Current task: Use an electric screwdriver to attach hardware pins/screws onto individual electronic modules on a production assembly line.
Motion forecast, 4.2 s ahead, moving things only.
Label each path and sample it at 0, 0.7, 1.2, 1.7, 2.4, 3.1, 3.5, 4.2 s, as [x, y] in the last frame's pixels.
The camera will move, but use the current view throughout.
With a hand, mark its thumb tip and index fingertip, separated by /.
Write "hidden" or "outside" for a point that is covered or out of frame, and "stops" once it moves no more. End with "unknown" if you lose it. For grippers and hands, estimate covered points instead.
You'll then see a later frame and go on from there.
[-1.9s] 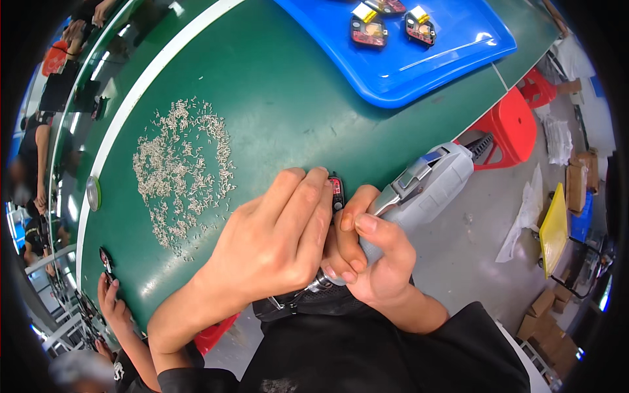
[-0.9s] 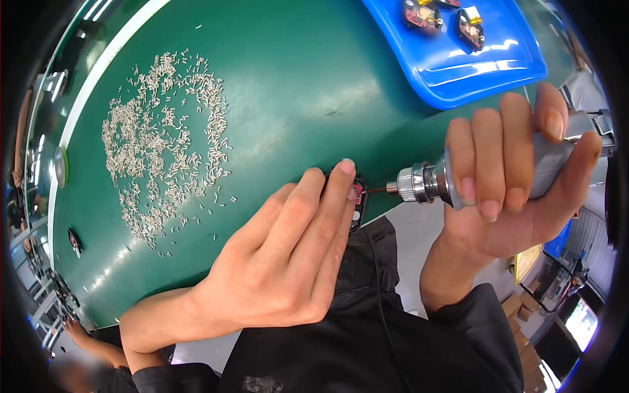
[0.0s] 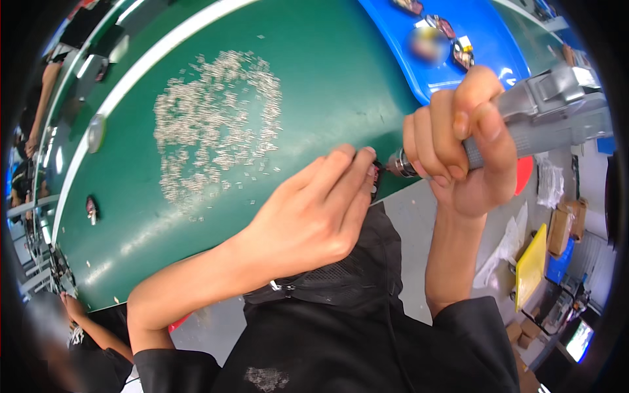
gray electric screwdriver: [506, 133] [451, 143] [455, 145] [455, 145] [450, 191] [455, 252] [457, 240] [450, 163]
black and red electronic module: [374, 180] [98, 225] stops
small silver screw: hidden hidden hidden hidden [271, 240] [322, 268] [337, 264] [338, 211]
left hand: [340, 202]/[365, 171] [123, 181]/[109, 155] [157, 114]/[158, 106] [150, 108]/[153, 94] [251, 233]/[255, 230] [312, 267]/[321, 267] [332, 256]/[327, 255] [73, 134]/[61, 132]
right hand: [510, 114]/[481, 131] [452, 130]/[437, 137] [451, 130]/[438, 137] [451, 127]/[437, 137] [486, 152]/[474, 161] [530, 226]/[507, 239] [524, 210]/[504, 219] [461, 138]/[451, 141]

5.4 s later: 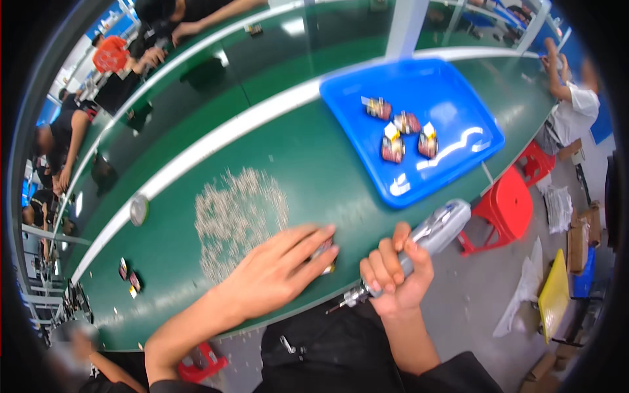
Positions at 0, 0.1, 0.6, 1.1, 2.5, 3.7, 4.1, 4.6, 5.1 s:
gray electric screwdriver: [413, 251] [420, 257] [421, 266] [403, 267] [421, 234] [435, 232] [416, 234] [419, 234] [406, 226]
black and red electronic module: [323, 253] [340, 246] [348, 251] [351, 249] [350, 250] [129, 265] hidden hidden hidden
small silver screw: [327, 312] [334, 320] [342, 326] [324, 322] [359, 257] hidden hidden hidden hidden
left hand: [303, 267]/[331, 245] [318, 270]/[345, 244] [327, 258]/[342, 241] [329, 260]/[343, 241] [338, 271]/[346, 258] [149, 271]/[143, 253] [106, 278]/[97, 272] [212, 186]/[211, 178] [187, 197]/[182, 190]
right hand: [412, 237]/[402, 245] [423, 244]/[412, 253] [422, 259]/[411, 266] [388, 270]/[380, 275] [467, 209]/[437, 200] [442, 218]/[429, 221] [406, 232]/[392, 236] [405, 237]/[394, 242] [384, 239]/[375, 243]

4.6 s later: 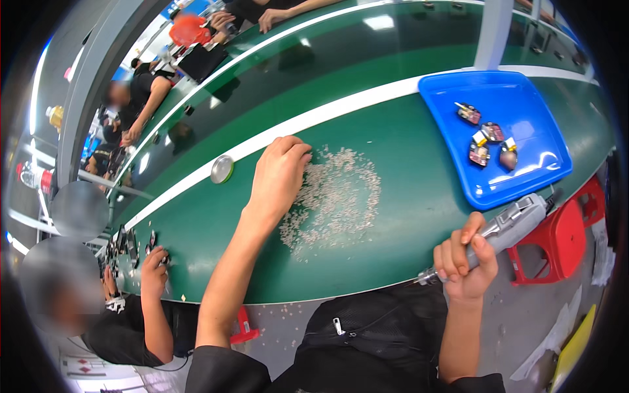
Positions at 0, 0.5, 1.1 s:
gray electric screwdriver: [491, 236] [481, 227] [491, 222]
left hand: [306, 158]/[306, 150] [282, 162]/[279, 155] [120, 16]/[108, 25]
right hand: [480, 236]/[469, 239] [461, 235]/[453, 237] [470, 214]/[460, 223]

